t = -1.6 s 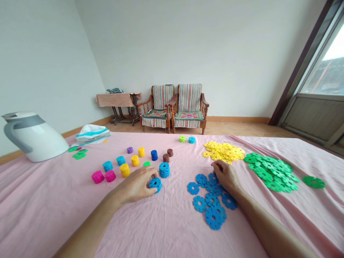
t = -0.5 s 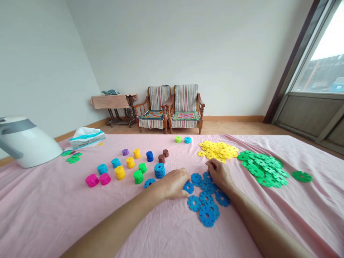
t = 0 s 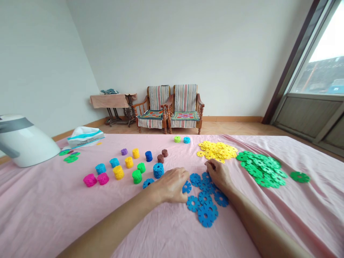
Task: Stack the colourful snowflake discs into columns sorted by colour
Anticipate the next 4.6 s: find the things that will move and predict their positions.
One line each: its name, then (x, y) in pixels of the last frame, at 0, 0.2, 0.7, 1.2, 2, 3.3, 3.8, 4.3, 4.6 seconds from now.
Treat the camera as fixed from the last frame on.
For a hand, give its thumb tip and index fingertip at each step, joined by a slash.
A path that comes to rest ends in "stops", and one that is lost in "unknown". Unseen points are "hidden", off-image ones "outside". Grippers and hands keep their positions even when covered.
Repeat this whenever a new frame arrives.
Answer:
blue snowflake disc: (187, 187) (166, 173) (148, 181) (148, 184) (148, 184) (148, 184) (148, 184) (148, 184) hidden
blue snowflake disc: (193, 204) (193, 204) (193, 204) (193, 204) (193, 204) (193, 204) (193, 206) (189, 211) (167, 188)
left hand: (184, 194)/(187, 186) (163, 180)/(168, 174) (143, 187)/(152, 179) (143, 188)/(152, 182) (144, 189)/(153, 182) (195, 214)/(201, 202) (195, 218)/(195, 204) (190, 225)/(193, 208) (165, 198)/(171, 187)

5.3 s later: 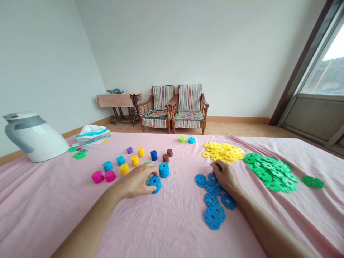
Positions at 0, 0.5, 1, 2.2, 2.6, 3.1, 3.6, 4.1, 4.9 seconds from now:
blue snowflake disc: (212, 218) (212, 218) (212, 218) (212, 216) (193, 201) (153, 175) (155, 181) stops
left hand: (153, 186)/(158, 180) (154, 186)/(158, 181) (161, 179)/(165, 175) (211, 226)/(212, 220) (192, 212)/(198, 201) (150, 181)/(160, 173) (151, 185)/(161, 178) (153, 185)/(159, 179) (153, 169)/(156, 168)

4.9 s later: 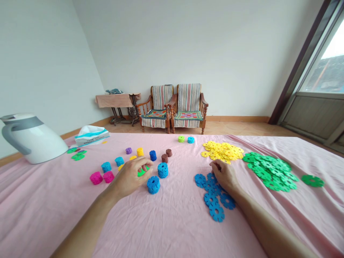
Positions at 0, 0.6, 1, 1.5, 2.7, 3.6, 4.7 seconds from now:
blue snowflake disc: (200, 180) (200, 180) (200, 180) (202, 181) (150, 177) (154, 182) (154, 182)
left hand: (152, 170)/(154, 169) (176, 197)/(179, 202) (179, 203)/(182, 210) (200, 190)/(204, 182) (150, 183)/(157, 170) (162, 181)/(167, 176) (206, 202)/(207, 189)
right hand: (213, 165)/(211, 169) (208, 164)/(205, 169) (222, 157)/(217, 164) (217, 160)/(214, 165) (214, 163)/(212, 169) (213, 163)/(213, 170) (214, 162)/(215, 170)

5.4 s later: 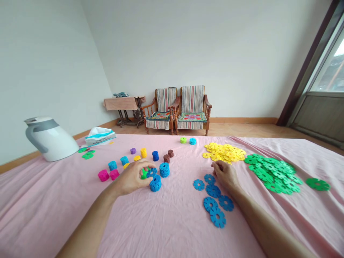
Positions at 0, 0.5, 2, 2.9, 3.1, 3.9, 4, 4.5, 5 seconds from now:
blue snowflake disc: (152, 172) (155, 179) (155, 179) (155, 179) hidden hidden hidden hidden hidden
blue snowflake disc: (213, 191) (213, 191) (213, 190) (201, 185) (171, 172) (154, 178) stops
left hand: (152, 178)/(157, 169) (153, 184)/(162, 174) (212, 197)/(221, 191) (199, 193)/(207, 185) (167, 179)/(177, 172) (151, 184)/(160, 176) (151, 184)/(159, 177) (152, 175)/(159, 168) (186, 194)/(194, 187)

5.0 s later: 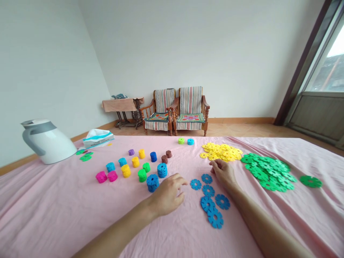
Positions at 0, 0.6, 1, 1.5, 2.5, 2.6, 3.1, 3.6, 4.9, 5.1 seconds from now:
blue snowflake disc: (196, 184) (196, 186) (188, 201) (181, 215) (150, 175) (150, 177) stops
left hand: (183, 194)/(191, 187) (197, 192)/(197, 184) (188, 211)/(192, 199) (179, 229)/(181, 213) (149, 181)/(149, 172) (149, 183)/(150, 175) (151, 185)/(151, 176) (151, 184)/(151, 177) (175, 217)/(179, 227) (176, 217)/(179, 226)
right hand: (212, 162)/(211, 166) (212, 162)/(210, 166) (212, 162)/(211, 168) (212, 163)/(211, 168) (212, 163)/(211, 169) (212, 163)/(211, 168) (212, 163)/(211, 169) (211, 163)/(212, 170) (242, 155)/(228, 161) (238, 155)/(225, 162)

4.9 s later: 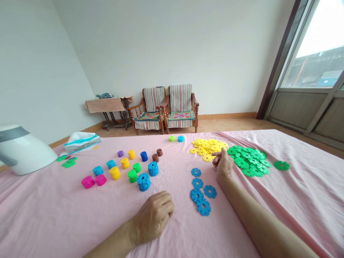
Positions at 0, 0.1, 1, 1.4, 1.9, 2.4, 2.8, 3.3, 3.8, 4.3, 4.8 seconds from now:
blue snowflake disc: (196, 172) (196, 172) (196, 172) (196, 172) (196, 172) (197, 172) (197, 172) (154, 161) (151, 165) stops
left hand: (166, 212)/(170, 221) (166, 212)/(169, 221) (170, 225)/(165, 232) (164, 206)/(164, 218) (169, 198)/(174, 207) (197, 179)/(201, 171) (199, 181)/(199, 172) (151, 165)/(156, 160) (149, 170)/(153, 165) (150, 171)/(154, 165) (177, 181)/(184, 178)
right hand: (226, 148)/(214, 155) (222, 149)/(212, 156) (210, 152)/(207, 157) (204, 155)/(204, 161) (209, 152)/(205, 157) (207, 151)/(205, 158) stops

